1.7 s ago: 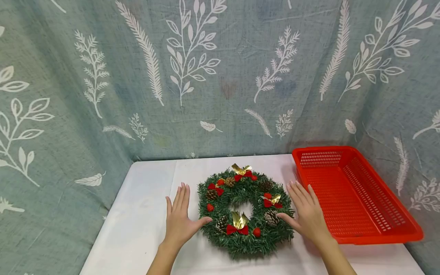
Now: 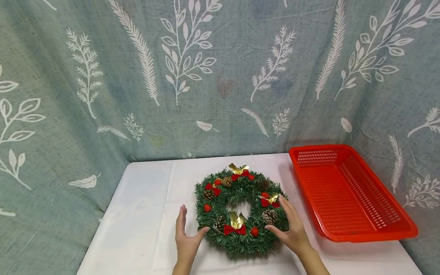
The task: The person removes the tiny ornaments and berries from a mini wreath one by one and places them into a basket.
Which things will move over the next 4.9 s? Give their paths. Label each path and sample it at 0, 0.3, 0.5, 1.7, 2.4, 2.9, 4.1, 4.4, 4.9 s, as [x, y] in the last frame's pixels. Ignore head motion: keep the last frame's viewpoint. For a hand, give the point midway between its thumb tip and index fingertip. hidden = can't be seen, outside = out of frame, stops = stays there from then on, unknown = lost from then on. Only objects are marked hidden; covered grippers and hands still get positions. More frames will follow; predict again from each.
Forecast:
white-tipped pine cone: [269, 217] [269, 217] [269, 217] [268, 217] [268, 217] [269, 216] [268, 209] [270, 205] [281, 197]
left hand: [187, 216] [189, 216] [191, 217] [194, 219] [198, 226] stops
right hand: [265, 213] [262, 215] [262, 216] [261, 215] [260, 215] [260, 215] [261, 209] [263, 206] [274, 198]

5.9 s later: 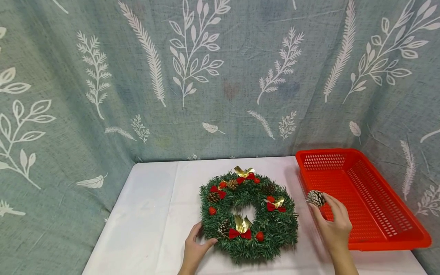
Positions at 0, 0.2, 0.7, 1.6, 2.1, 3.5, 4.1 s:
white-tipped pine cone: [316, 199] [321, 200] [337, 205] [336, 212] [335, 214] [334, 219] [336, 222]
right hand: [308, 199] [315, 200] [329, 204] [326, 210] [326, 213] [325, 214] [326, 208]

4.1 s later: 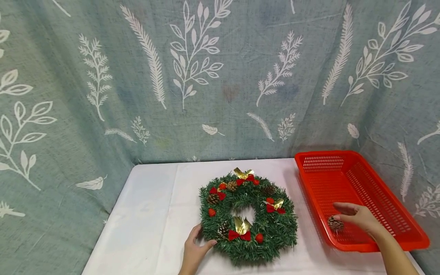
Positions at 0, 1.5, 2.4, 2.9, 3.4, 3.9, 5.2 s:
right hand: [325, 209] [317, 205] [309, 215] [298, 216] [283, 219] [266, 224] [249, 237]

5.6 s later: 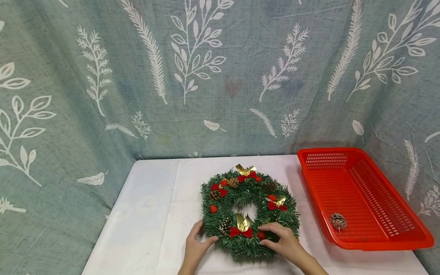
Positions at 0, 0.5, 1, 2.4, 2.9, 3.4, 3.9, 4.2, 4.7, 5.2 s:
small red berry ornament: [261, 235] [261, 236] [262, 236] [281, 223] [296, 211] [307, 204] [319, 193] [323, 187] [326, 180] [328, 174]
right hand: [250, 235] [250, 234] [250, 235] [271, 221] [286, 210] [297, 203] [307, 193] [311, 187] [315, 179] [316, 174]

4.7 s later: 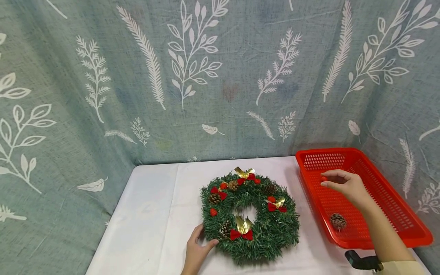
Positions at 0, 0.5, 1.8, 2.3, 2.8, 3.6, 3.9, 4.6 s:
small red berry ornament: [324, 180] [325, 174] [326, 183] [326, 189] stops
right hand: [313, 179] [314, 174] [318, 183] [318, 188] [319, 186] [310, 172] [307, 168] [302, 165]

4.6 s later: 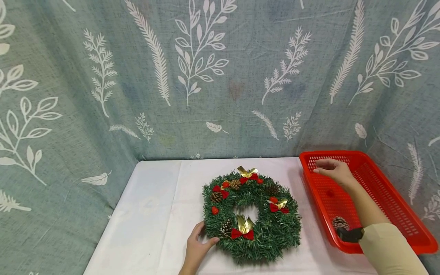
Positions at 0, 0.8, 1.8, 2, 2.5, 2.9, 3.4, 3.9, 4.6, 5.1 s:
right hand: [306, 167] [305, 166] [294, 179] [290, 183] [286, 189] [278, 194] [270, 196] [266, 198] stops

